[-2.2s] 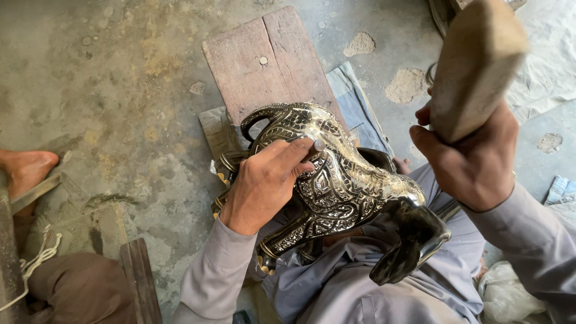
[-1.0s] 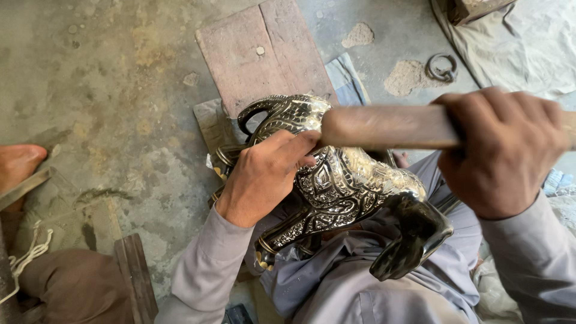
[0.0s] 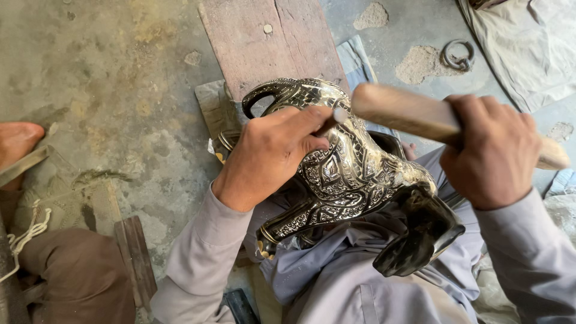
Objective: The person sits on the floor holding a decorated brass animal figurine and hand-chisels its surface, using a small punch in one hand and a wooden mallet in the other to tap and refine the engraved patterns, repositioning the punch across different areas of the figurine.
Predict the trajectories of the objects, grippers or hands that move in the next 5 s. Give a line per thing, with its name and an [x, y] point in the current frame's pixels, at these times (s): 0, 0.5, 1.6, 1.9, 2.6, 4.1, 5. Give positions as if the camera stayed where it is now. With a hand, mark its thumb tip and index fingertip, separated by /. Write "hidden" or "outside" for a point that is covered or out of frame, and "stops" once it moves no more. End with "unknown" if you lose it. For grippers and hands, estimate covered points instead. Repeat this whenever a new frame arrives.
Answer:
small metal punch: [331, 121] [336, 136] [342, 136] [345, 136] [343, 126] [350, 138] [225, 185]
flat wooden mallet: [445, 124] [457, 127] [458, 119] [460, 127] [450, 130] [515, 130] [512, 157]
left hand: [325, 139]/[330, 111] [312, 141]/[338, 122] [310, 142]/[341, 124] [312, 138]/[341, 126] [314, 135]/[341, 115] [314, 137]/[344, 126] [252, 185]/[238, 175]
right hand: [464, 128]/[458, 113] [454, 106]/[459, 106] [461, 131]/[470, 113] [467, 133]/[474, 117] [456, 135]/[452, 114] [467, 129]/[475, 123] [489, 194]/[523, 185]

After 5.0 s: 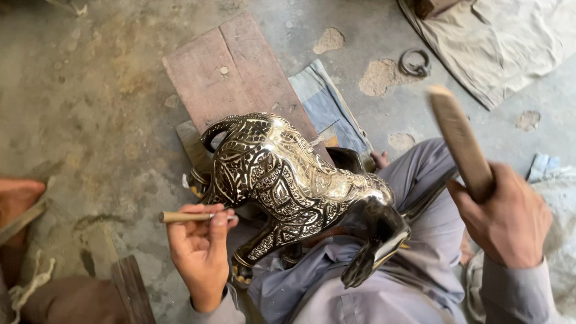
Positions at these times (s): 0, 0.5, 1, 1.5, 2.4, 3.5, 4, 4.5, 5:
small metal punch: [196, 217] [252, 183] [282, 152] [284, 162] [282, 151] [283, 172] [286, 169] [291, 166] [284, 163]
flat wooden mallet: [468, 153] [516, 158] [352, 92] [325, 105] [305, 80] [277, 104] [336, 123] [310, 110] [291, 90]
left hand: [222, 214]/[208, 206] [274, 188]/[250, 162] [299, 160]/[285, 143] [300, 164]/[291, 151] [298, 158]/[287, 140] [301, 174]/[290, 163] [305, 169]/[292, 153] [307, 170]/[294, 158] [301, 168]/[287, 158]
right hand: [454, 192]/[484, 178] [488, 212]/[490, 176] [385, 117]/[383, 87] [350, 91]/[343, 77] [373, 99]/[356, 73] [367, 124]/[346, 87] [373, 96]/[367, 89] [392, 106]/[367, 81] [371, 111]/[368, 74]

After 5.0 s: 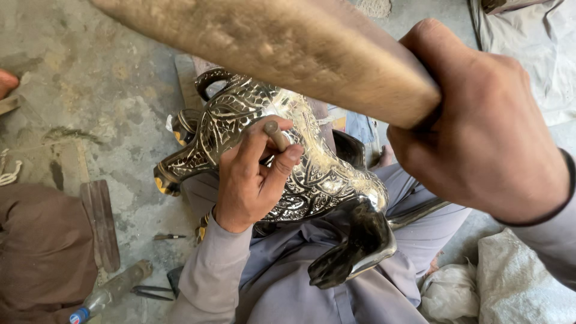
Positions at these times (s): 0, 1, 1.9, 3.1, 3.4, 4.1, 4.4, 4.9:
flat wooden mallet: [311, 59] [371, 152] [379, 160] [345, 167] [382, 156] [339, 179] [326, 152] [381, 153]
left hand: [296, 148]/[284, 132] [278, 167]/[262, 156] [286, 167]/[272, 155] [282, 165]/[281, 155] [281, 163]/[277, 156] [290, 177]/[286, 156] [290, 178]/[284, 159] [294, 172]/[285, 159]
right hand: [395, 113]/[408, 68] [404, 152]/[347, 93] [434, 169]/[355, 103] [440, 160]/[396, 98] [447, 162]/[396, 100] [459, 169]/[397, 75] [455, 168]/[404, 86] [470, 150]/[403, 98]

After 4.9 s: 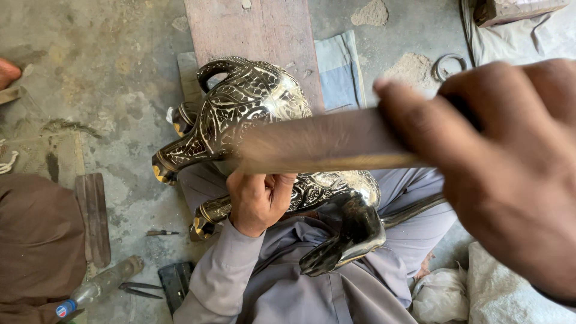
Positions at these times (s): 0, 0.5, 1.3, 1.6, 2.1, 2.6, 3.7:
small metal punch: hidden hidden hidden hidden [311, 155] [313, 145] [338, 159]
flat wooden mallet: [373, 140] [370, 137] [375, 150] [381, 149] [451, 135] [443, 158] [436, 164]
left hand: [290, 165]/[282, 152] [291, 165]/[280, 143] [280, 174]/[272, 154] [274, 162]/[265, 138] [322, 167]/[319, 143] [323, 162]/[322, 137] [330, 173]/[339, 149]
right hand: [457, 138]/[394, 85] [457, 146]/[411, 68] [442, 149]/[401, 92] [462, 162]/[417, 97] [473, 175]/[491, 118] [486, 187]/[473, 138] [467, 195]/[475, 152]

